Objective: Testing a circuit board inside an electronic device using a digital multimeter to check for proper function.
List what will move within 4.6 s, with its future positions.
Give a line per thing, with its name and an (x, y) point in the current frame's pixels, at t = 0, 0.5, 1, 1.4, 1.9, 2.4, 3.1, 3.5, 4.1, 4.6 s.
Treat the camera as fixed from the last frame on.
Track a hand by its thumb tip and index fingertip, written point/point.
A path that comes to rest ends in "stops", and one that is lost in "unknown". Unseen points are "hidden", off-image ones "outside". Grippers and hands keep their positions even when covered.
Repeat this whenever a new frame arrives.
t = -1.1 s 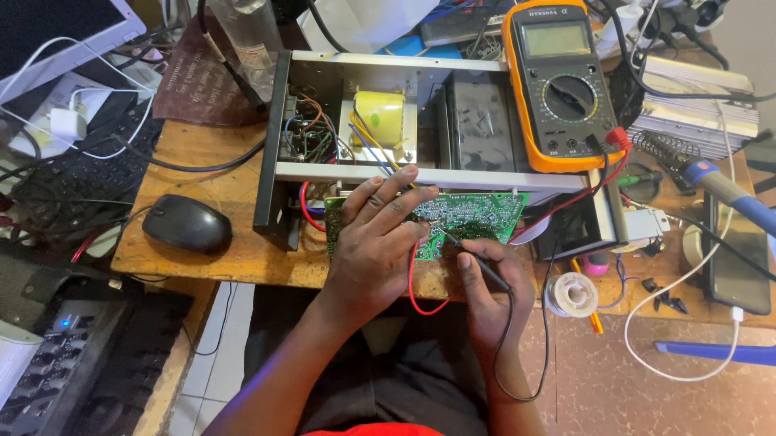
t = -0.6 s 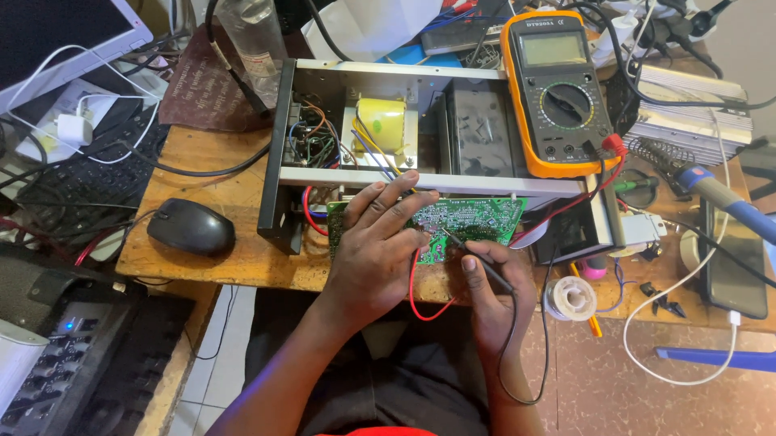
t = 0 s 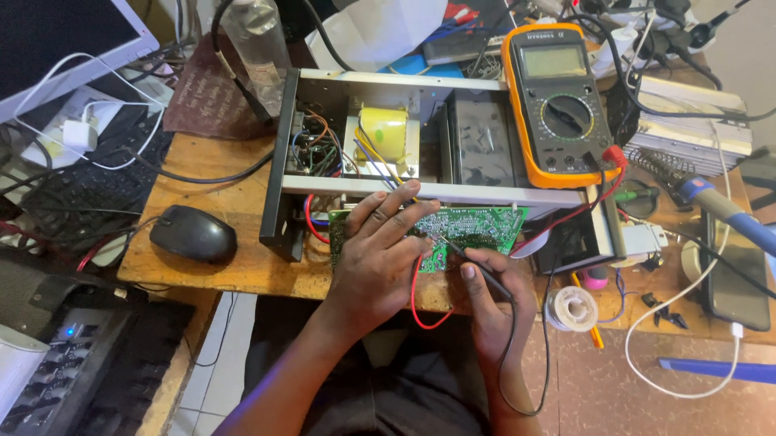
black multimeter probe: (483, 271) (498, 296) (483, 269) (486, 267) (483, 270) (483, 269) (489, 266) stops
left hand: (432, 244)/(433, 253) (423, 245)/(433, 247) (426, 245)/(432, 249) (423, 243)/(432, 249) (426, 245)/(431, 251) (426, 246)/(431, 252) (429, 241)/(432, 250) (430, 241)/(432, 249) (425, 238)/(439, 238) (427, 241)/(440, 240)
right hand: (468, 267)/(470, 255) (479, 280)/(473, 284) (468, 264)/(468, 252) (471, 259)/(468, 251) (466, 260)/(463, 256) (466, 258)/(461, 255) (472, 257)/(469, 250) stops

